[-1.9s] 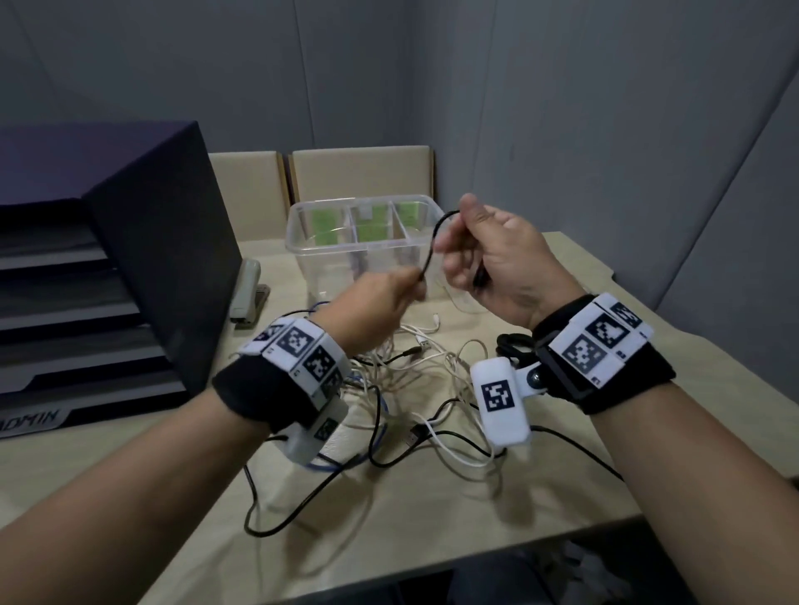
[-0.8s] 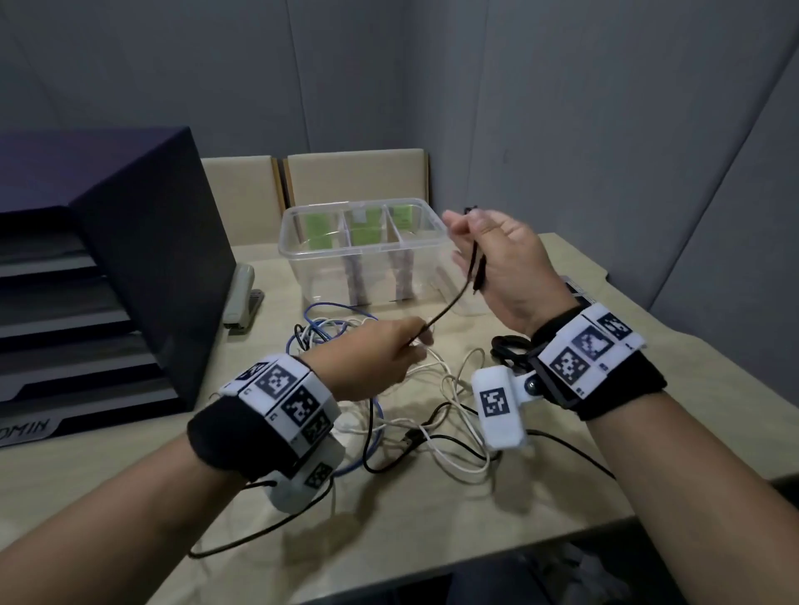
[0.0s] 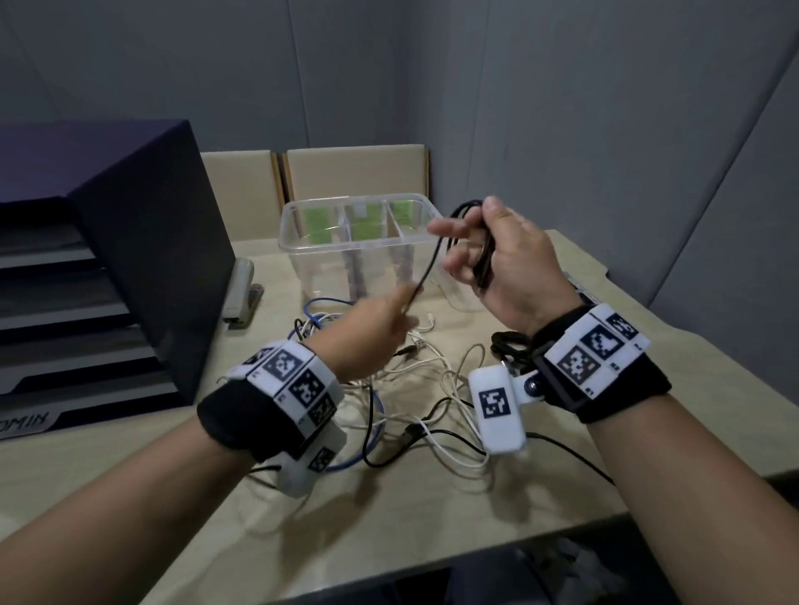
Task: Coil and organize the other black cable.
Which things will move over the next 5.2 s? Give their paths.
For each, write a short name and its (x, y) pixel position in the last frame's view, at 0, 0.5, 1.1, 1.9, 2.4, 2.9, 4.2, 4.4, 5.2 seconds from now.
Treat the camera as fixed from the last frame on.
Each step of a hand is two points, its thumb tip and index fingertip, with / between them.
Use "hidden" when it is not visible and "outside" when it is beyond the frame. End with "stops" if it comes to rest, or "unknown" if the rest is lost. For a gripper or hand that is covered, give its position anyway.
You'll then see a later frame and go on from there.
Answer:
long black USB cable: (459, 231) (439, 260) (473, 270) (463, 258) (454, 269) (435, 244) (452, 235) (468, 235) (466, 240)
tangle of blue and white cables: (390, 380) (390, 380) (390, 380) (390, 380) (390, 380) (379, 359) (345, 336) (334, 312) (362, 379)
left hand: (416, 315)/(425, 295) (411, 220)/(405, 235) (436, 345)/(447, 338) (417, 310)/(423, 301) (383, 297)/(383, 303) (366, 301)/(360, 308) (348, 264)/(342, 263) (318, 236)/(313, 241) (353, 258)/(357, 264)
right hand: (487, 199)/(470, 222) (442, 245)/(431, 272) (482, 219)/(466, 235) (483, 212)/(466, 241) (431, 278)/(438, 297) (451, 209)/(452, 243) (448, 223)/(448, 241) (471, 217)/(470, 235) (468, 224)/(467, 246)

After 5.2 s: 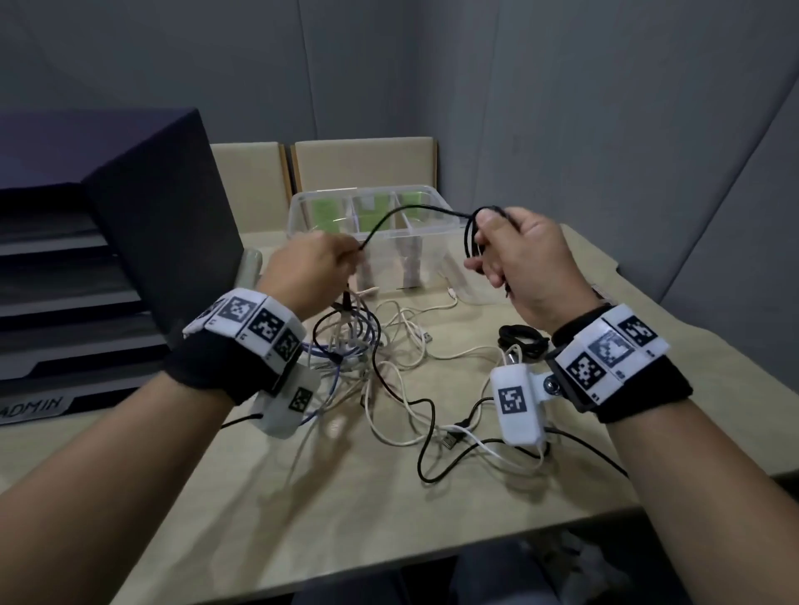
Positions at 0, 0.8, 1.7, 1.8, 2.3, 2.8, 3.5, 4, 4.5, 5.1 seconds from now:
long black USB cable: (476, 231) (459, 259) (458, 251) (460, 243) (436, 262) (440, 261) (450, 257) (448, 261) (437, 262) (434, 255)
left hand: (362, 248)/(366, 255) (412, 285)/(438, 265) (402, 265)/(418, 275) (411, 284)/(418, 294) (392, 240)/(402, 243) (446, 270)/(441, 275) (432, 307)/(428, 306) (378, 241)/(375, 244) (375, 235)/(367, 232) (397, 258)/(387, 255)
right hand: (479, 214)/(477, 237) (479, 203)/(485, 249) (484, 228)/(476, 239) (486, 220)/(474, 231) (457, 242)/(447, 255) (459, 237)/(453, 244) (468, 233)/(461, 232) (470, 256)/(458, 249) (461, 258)/(450, 253) (459, 250)/(450, 247)

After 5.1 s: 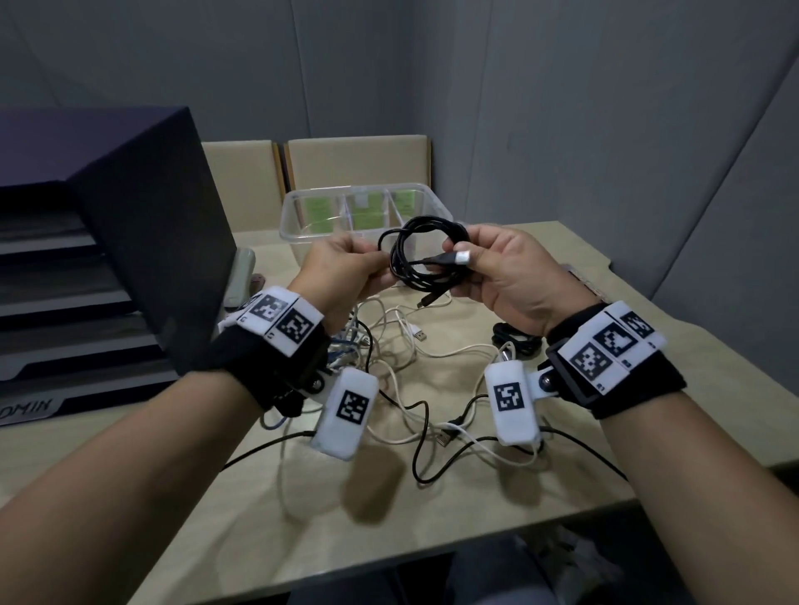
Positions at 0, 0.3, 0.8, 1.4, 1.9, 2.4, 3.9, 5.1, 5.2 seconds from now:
long black USB cable: (427, 253) (439, 244) (425, 256) (427, 256) (419, 263) (422, 269) (420, 303) (420, 286) (420, 283)
left hand: (390, 256)/(380, 253) (406, 273)/(418, 273) (410, 255)/(418, 264) (432, 288)/(425, 283) (434, 302)/(424, 267) (425, 246)/(421, 262) (422, 261)/(421, 283) (407, 242)/(415, 274) (405, 238)/(412, 273)
right hand: (452, 248)/(443, 245) (459, 243)/(457, 241) (447, 260)/(440, 258) (448, 253)/(442, 253) (437, 260)/(434, 260) (442, 263)/(429, 278) (439, 275)/(445, 275) (462, 283)/(430, 262) (449, 286)/(429, 258)

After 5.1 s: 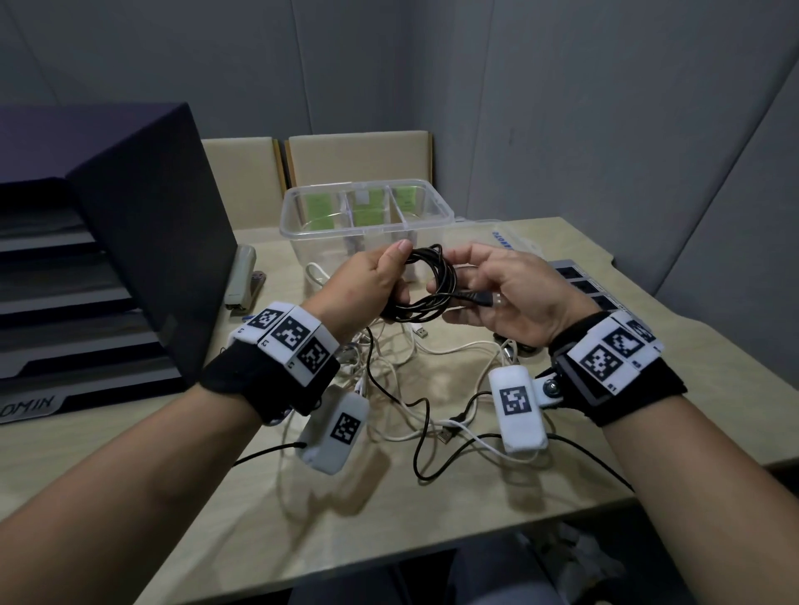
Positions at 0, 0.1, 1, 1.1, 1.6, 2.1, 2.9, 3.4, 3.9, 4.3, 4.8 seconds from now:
long black USB cable: (421, 283) (420, 280) (410, 260) (410, 261) (444, 267) (440, 283) (436, 301) (429, 304) (433, 298) (433, 310) (427, 305)
left hand: (407, 238)/(415, 271) (405, 234)/(412, 269) (393, 208)/(402, 245) (395, 208)/(402, 240) (423, 242)/(419, 262) (422, 265)/(435, 243) (418, 274)/(420, 274) (414, 278)/(415, 280) (411, 257)/(420, 259) (413, 279)/(415, 273) (408, 268)/(405, 271)
right hand: (462, 280)/(430, 258) (450, 283)/(430, 254) (452, 284)/(442, 259) (452, 287)/(439, 256) (470, 243)/(451, 253) (462, 256)/(450, 245) (436, 277)/(430, 252) (431, 284)/(431, 259) (436, 271)/(428, 261) (433, 279)/(424, 267) (427, 277)/(417, 266)

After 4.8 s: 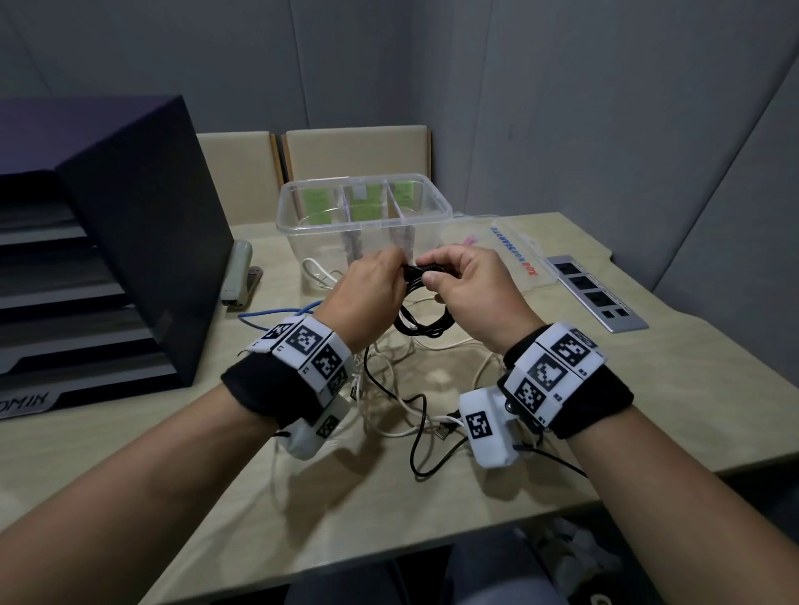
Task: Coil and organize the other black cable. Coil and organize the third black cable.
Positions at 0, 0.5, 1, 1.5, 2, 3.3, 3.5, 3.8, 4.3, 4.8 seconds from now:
long black USB cable: (424, 301) (434, 303) (435, 301) (432, 292) (419, 294) (424, 314) (430, 319) (491, 309) (576, 325) (541, 333)
short black USB cable: (422, 423) (422, 423) (422, 423) (422, 423) (422, 423) (422, 423) (422, 423) (422, 423) (444, 463) (427, 394)
left hand: (405, 264)/(402, 267) (405, 271)/(416, 278) (427, 272)/(416, 266) (431, 272)/(433, 248) (431, 262)/(429, 248) (420, 278)/(411, 274) (430, 283)/(420, 276) (447, 284)/(442, 280) (436, 439)/(431, 409) (433, 360)/(437, 356)
right hand: (425, 272)/(415, 261) (433, 274)/(421, 259) (439, 267)/(427, 259) (439, 261)/(436, 253) (442, 297)/(437, 276) (437, 293)/(425, 278) (442, 300)/(433, 289) (494, 292)/(501, 277) (574, 296)/(575, 319) (572, 341)/(569, 348)

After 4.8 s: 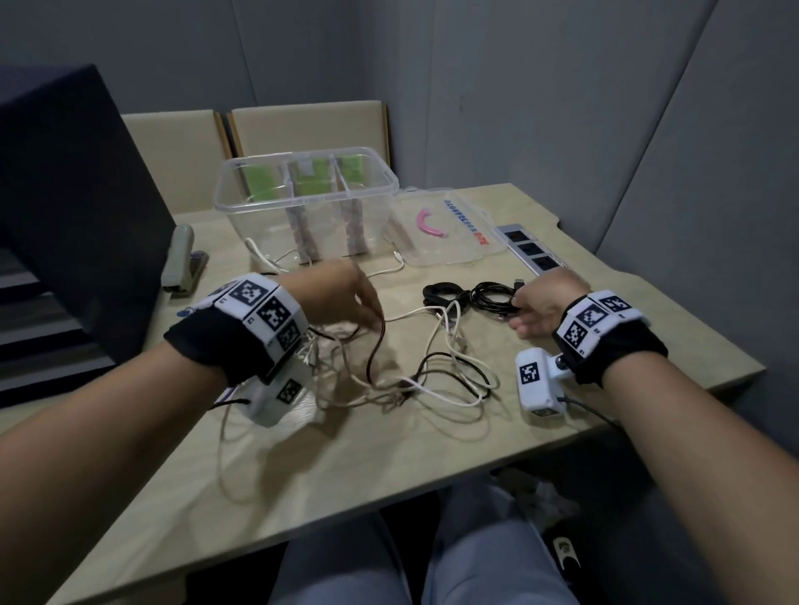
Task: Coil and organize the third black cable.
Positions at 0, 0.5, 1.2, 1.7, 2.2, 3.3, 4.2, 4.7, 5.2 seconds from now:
short black USB cable: (375, 362) (319, 191) (312, 145) (324, 148) (339, 169) (339, 169) (374, 235) (377, 208) (372, 251)
tangle of blue and white cables: (335, 349) (335, 349) (335, 349) (288, 330) (302, 319) (262, 347) stops
left hand: (380, 328)/(384, 325) (324, 111)/(328, 105) (335, 262)/(329, 234) (294, 315)/(317, 313) (353, 337)/(338, 346) (272, 130)/(276, 157) (341, 211)/(338, 217) (340, 272)/(345, 269) (333, 284)/(334, 293)
right hand: (518, 303)/(516, 310) (371, 252)/(369, 238) (394, 131)/(385, 167) (438, 77)/(415, 113) (441, 121)/(415, 137) (410, 174)/(414, 208) (393, 204)/(389, 219) (421, 168)/(402, 200) (368, 248)/(366, 265)

